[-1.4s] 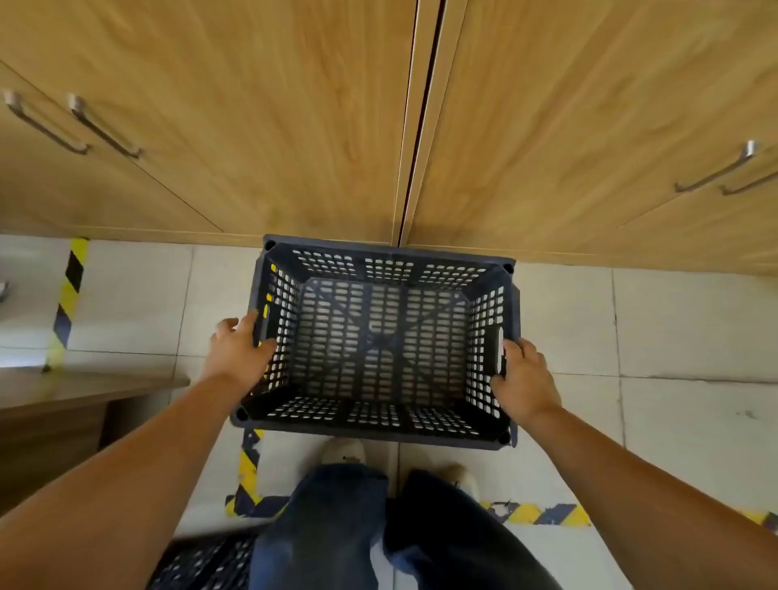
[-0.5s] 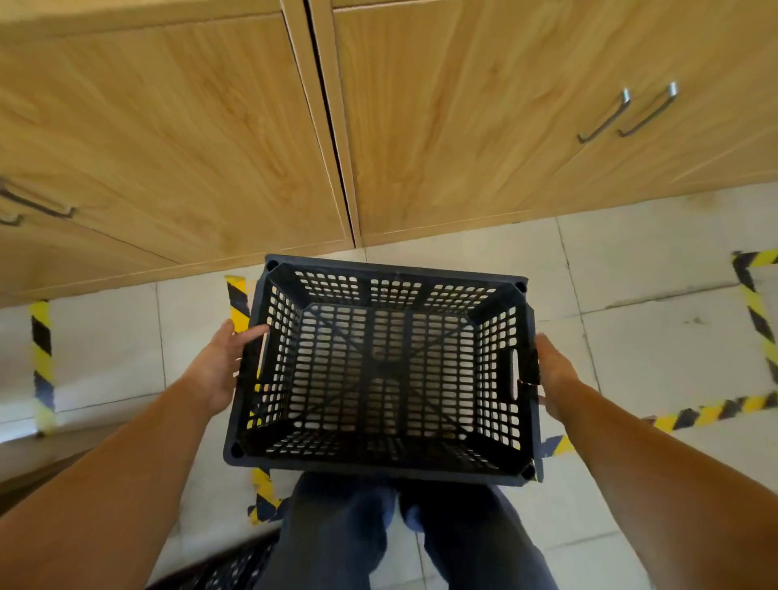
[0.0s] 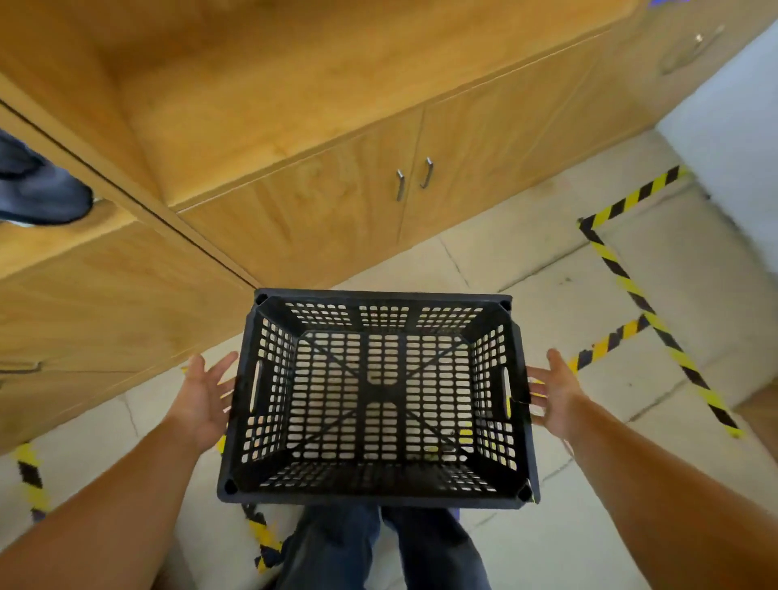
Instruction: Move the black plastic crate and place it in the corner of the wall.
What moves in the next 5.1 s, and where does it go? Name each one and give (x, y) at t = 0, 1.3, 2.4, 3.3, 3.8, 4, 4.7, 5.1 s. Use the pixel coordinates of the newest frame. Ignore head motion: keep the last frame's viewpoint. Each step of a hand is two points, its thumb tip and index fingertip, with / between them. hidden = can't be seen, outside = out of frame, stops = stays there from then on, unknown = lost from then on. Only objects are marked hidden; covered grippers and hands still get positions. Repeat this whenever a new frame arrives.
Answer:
black plastic crate: (382, 395) (655, 288) outside (721, 235) (687, 251) (690, 253) (695, 253) (705, 247)
left hand: (199, 350)/(241, 352) (692, 11)/(657, 110) outside outside (748, 124)/(732, 151) (745, 129)/(735, 154) (753, 133)/(738, 155) outside/(758, 151)
right hand: (547, 350)/(512, 372) outside outside outside outside outside outside outside

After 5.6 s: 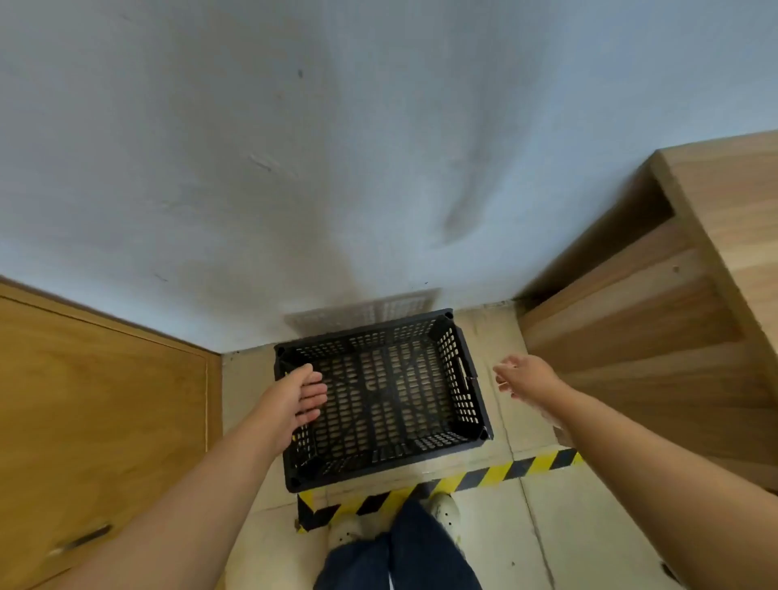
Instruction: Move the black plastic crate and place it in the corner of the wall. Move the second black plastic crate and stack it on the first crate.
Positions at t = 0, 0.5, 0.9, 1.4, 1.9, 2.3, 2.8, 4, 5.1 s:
left hand: (310, 369)/(325, 378) (380, 377)/(395, 397) (626, 573)/outside outside unknown
right hand: (498, 366)/(492, 372) (664, 517)/(639, 516) outside unknown

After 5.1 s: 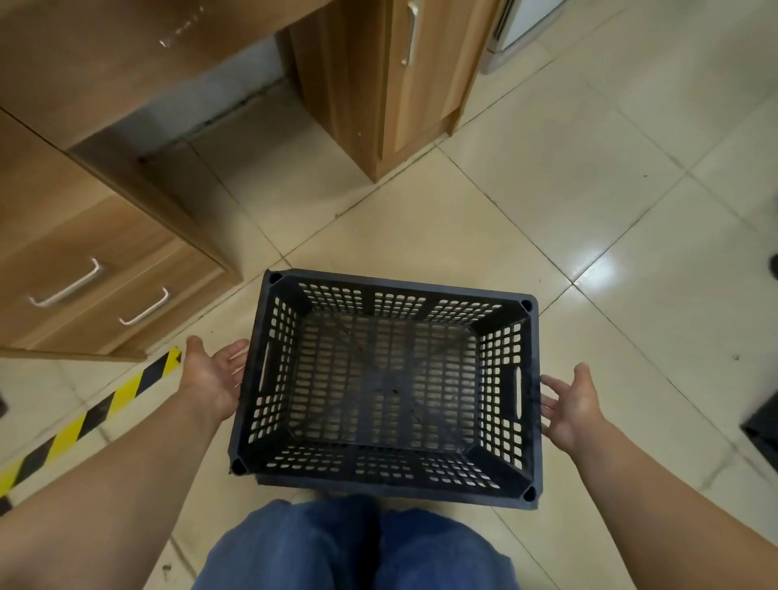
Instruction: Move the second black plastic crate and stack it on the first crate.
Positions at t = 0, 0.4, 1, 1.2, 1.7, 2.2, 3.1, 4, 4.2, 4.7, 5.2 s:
black plastic crate: (389, 387) (381, 422) (370, 502) (340, 559) outside outside hidden outside outside outside outside
left hand: (199, 330)/(255, 338) (37, 347)/(155, 366) unknown
right hand: (579, 363)/(535, 377) (673, 392)/(597, 420) outside unknown

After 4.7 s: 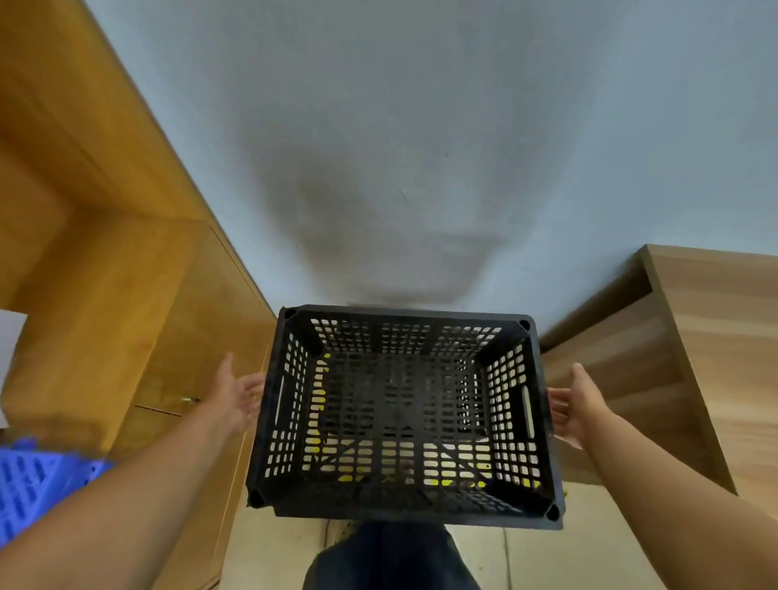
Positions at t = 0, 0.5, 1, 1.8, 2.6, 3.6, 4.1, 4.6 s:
black plastic crate: (402, 416) (414, 355) (419, 344) (412, 358) (415, 369) (411, 361) stops
left hand: (237, 351)/(272, 376) (288, 309)/(312, 335) (304, 306)/(325, 326) (334, 383)/(322, 363) (368, 422)/(356, 398) (365, 436)/(358, 410) (403, 409)/(389, 393) (346, 371)/(329, 348)
right hand: (567, 367)/(536, 396) (542, 319)/(529, 347) (535, 318)/(516, 340) (517, 398)/(525, 380) (519, 417)/(527, 388) (470, 401)/(494, 380) (433, 400)/(451, 375) (432, 398)/(448, 373)

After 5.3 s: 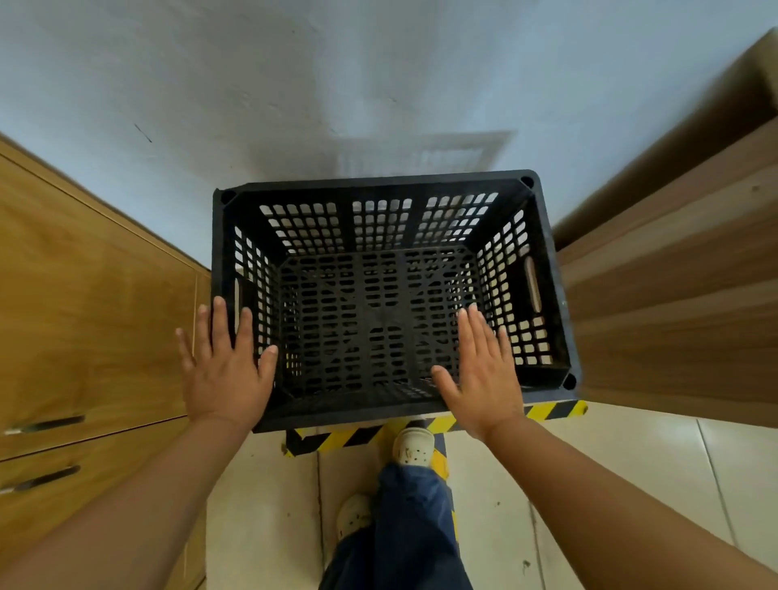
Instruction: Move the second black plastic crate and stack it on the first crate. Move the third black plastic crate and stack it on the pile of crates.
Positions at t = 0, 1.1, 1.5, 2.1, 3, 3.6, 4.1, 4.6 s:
black plastic crate: (384, 304) (385, 299) (388, 290) (407, 276) (413, 251) (469, 294) stops
left hand: (269, 345)/(238, 314) (267, 284)/(239, 245) (284, 226)/(243, 174) (436, 215)/(426, 152) (464, 231)/(490, 158) (658, 276)/(744, 197) outside unknown
right hand: (436, 362)/(464, 309) (497, 321)/(514, 273) (492, 226)/(517, 174) (493, 224)/(509, 182) (573, 243)/(588, 198) outside unknown

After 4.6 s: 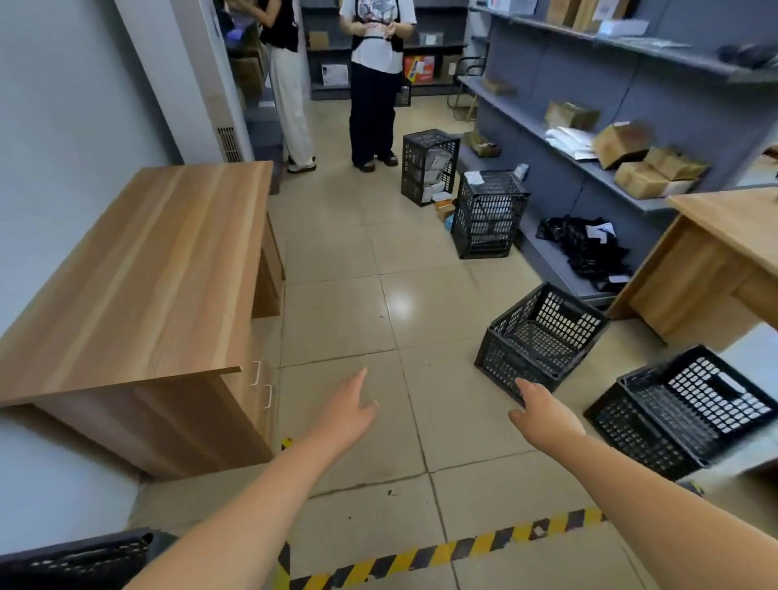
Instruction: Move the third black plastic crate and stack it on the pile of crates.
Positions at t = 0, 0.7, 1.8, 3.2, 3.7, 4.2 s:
left hand: (375, 401)/(363, 362) (497, 327)/(485, 305) (601, 274)/(582, 268) (550, 265)/(532, 269) (532, 290)/(532, 300) (508, 330)/(510, 339)
right hand: (509, 406)/(518, 374) (641, 357)/(648, 345) (729, 271)/(729, 261) (633, 233)/(624, 232) (604, 260)/(598, 259) (575, 273)/(574, 284)

